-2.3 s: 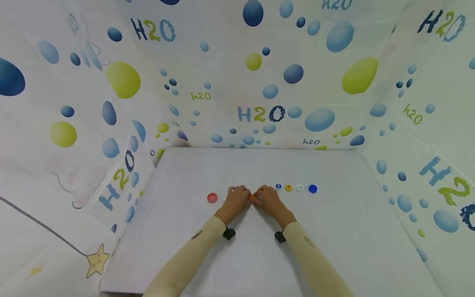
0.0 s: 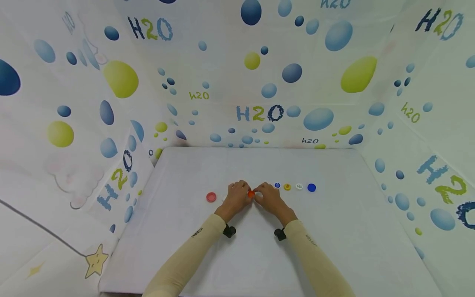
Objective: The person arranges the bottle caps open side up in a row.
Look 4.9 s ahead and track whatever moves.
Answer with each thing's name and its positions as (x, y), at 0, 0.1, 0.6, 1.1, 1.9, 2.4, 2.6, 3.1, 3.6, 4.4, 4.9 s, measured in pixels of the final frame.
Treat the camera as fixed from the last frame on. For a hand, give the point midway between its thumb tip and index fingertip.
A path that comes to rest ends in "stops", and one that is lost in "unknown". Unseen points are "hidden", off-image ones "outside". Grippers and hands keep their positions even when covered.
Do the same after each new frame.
left hand: (245, 194) (246, 195) (246, 197) (246, 197) (249, 197) (255, 199) (256, 199) (257, 199) (257, 199) stops
right hand: (249, 195) (249, 195) (248, 197) (247, 198) (252, 197) (258, 198) (259, 198) (260, 199) (259, 199) (258, 196) (259, 195)

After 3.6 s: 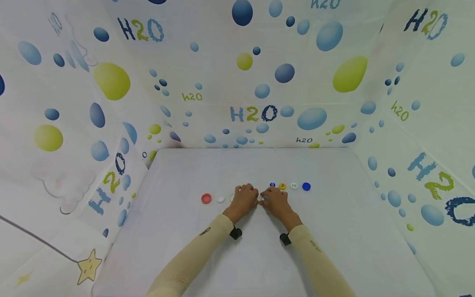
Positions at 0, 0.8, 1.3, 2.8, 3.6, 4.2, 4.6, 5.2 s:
left hand: (252, 199) (252, 196) (253, 195) (253, 197) (254, 198) (259, 191) (265, 184) (267, 184)
right hand: (254, 199) (253, 196) (254, 195) (255, 198) (256, 199) (263, 189) (268, 186) (269, 185)

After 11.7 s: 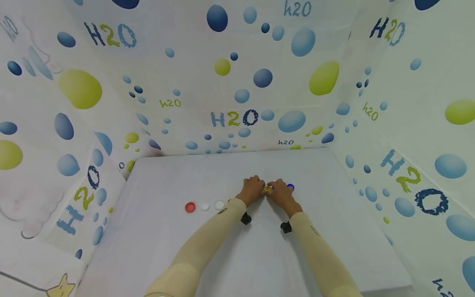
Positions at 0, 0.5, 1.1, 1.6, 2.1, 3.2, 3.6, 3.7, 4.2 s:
yellow bottle cap: (268, 189) (268, 189) (268, 190) (266, 188) (265, 189) (257, 196) (256, 198) stops
left hand: (259, 190) (260, 190) (259, 189) (259, 189) (259, 191) (251, 197) (249, 199) stops
right hand: (261, 190) (262, 190) (261, 190) (262, 189) (261, 190) (254, 195) (252, 199) stops

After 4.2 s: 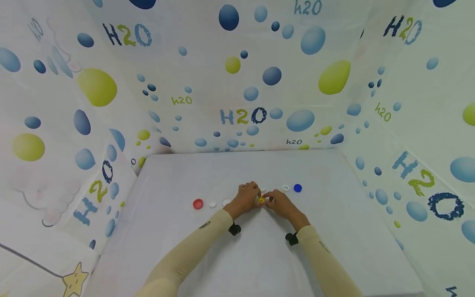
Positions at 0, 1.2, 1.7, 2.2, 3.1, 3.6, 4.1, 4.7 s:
left hand: (256, 200) (255, 203) (251, 190) (255, 187) (255, 189) (257, 189) (257, 189) (260, 191)
right hand: (258, 201) (258, 203) (263, 195) (263, 189) (260, 189) (260, 190) (260, 190) (264, 192)

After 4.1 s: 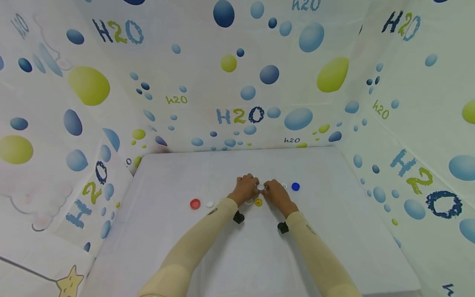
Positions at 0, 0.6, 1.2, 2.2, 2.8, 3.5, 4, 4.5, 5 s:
white bottle cap with blue top: (260, 187) (264, 189) (271, 197) (271, 200) stops
left hand: (254, 188) (257, 190) (264, 198) (265, 202) (269, 191) (274, 186) stops
right hand: (257, 189) (261, 190) (268, 199) (268, 202) (275, 194) (281, 187) stops

